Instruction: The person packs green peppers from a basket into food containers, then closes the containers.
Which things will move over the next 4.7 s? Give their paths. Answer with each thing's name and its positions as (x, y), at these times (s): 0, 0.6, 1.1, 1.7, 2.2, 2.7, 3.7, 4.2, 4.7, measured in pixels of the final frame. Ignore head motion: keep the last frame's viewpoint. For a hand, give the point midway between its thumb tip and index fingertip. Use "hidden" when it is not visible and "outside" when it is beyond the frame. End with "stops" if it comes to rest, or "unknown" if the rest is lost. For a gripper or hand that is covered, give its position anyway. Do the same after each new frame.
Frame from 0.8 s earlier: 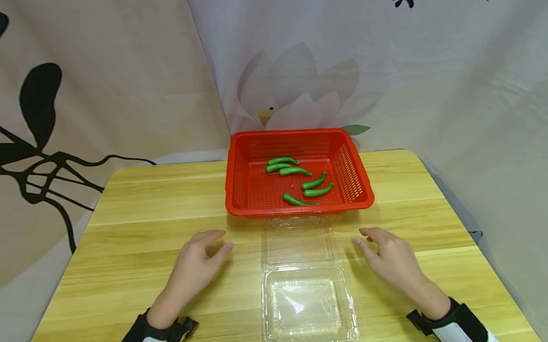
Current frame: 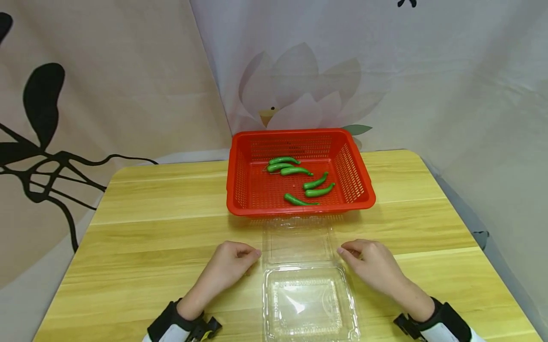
clear plastic clamshell container: (305, 275) (306, 276) (304, 282) (301, 284) (298, 274) (290, 267) (277, 262) stops
left hand: (256, 258) (266, 270) (263, 279) (261, 279) (261, 270) (258, 264) (244, 259) stops
right hand: (335, 249) (332, 254) (333, 264) (333, 268) (328, 258) (319, 247) (306, 239) (313, 232) (321, 200)

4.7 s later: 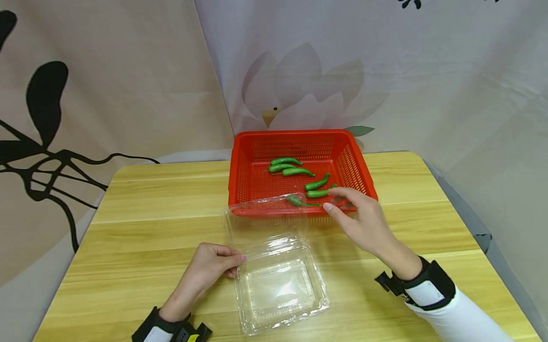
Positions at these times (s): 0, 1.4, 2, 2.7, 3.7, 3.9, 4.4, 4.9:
green pepper: (299, 202) (299, 202) (299, 202) (299, 202) (294, 199) (294, 194) (298, 187) (303, 180)
right hand: (323, 201) (301, 176) (298, 198) (294, 200) (294, 200) (294, 198) (299, 193) (301, 187)

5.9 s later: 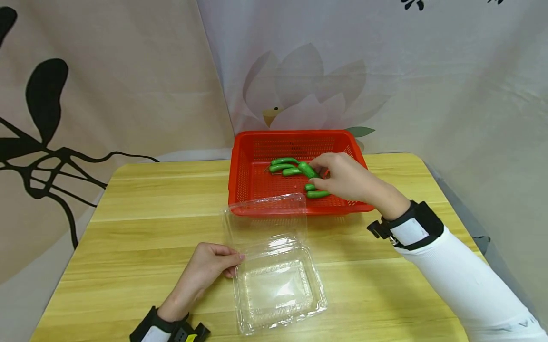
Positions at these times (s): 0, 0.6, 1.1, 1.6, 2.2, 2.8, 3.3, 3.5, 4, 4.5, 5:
green pepper: (311, 174) (303, 185) (291, 214) (278, 244) (269, 267) (265, 275) (265, 277) (264, 277) (277, 275) stops
right hand: (305, 180) (297, 192) (284, 219) (272, 249) (266, 272) (268, 276) (269, 280) (268, 279) (265, 256) (279, 209) (292, 178)

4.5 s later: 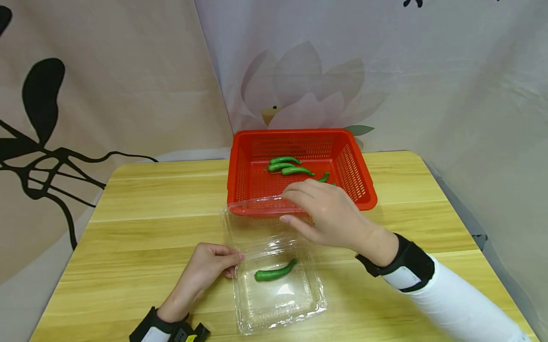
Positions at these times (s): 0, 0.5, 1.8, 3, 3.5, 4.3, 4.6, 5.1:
green pepper: (322, 192) (322, 192) (322, 192) (313, 193) (314, 180) (322, 162) (321, 162) (316, 172)
right hand: (277, 208) (291, 177) (307, 190) (313, 193) (312, 186) (315, 166) (314, 165) (307, 178)

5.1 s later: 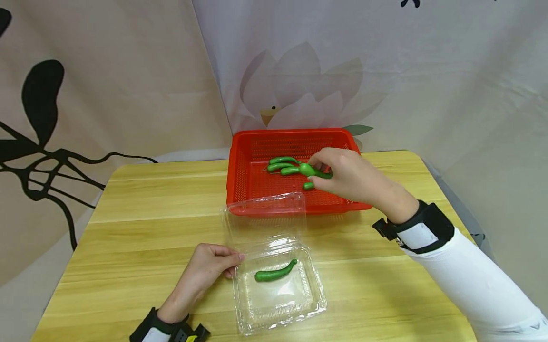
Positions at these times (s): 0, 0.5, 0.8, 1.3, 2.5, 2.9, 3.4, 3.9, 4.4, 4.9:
green pepper: (313, 172) (302, 195) (293, 210) (278, 241) (269, 283) (269, 286) (269, 285) (279, 283) stops
right hand: (306, 178) (295, 200) (286, 216) (273, 245) (271, 287) (271, 290) (271, 284) (271, 261) (280, 216) (294, 177)

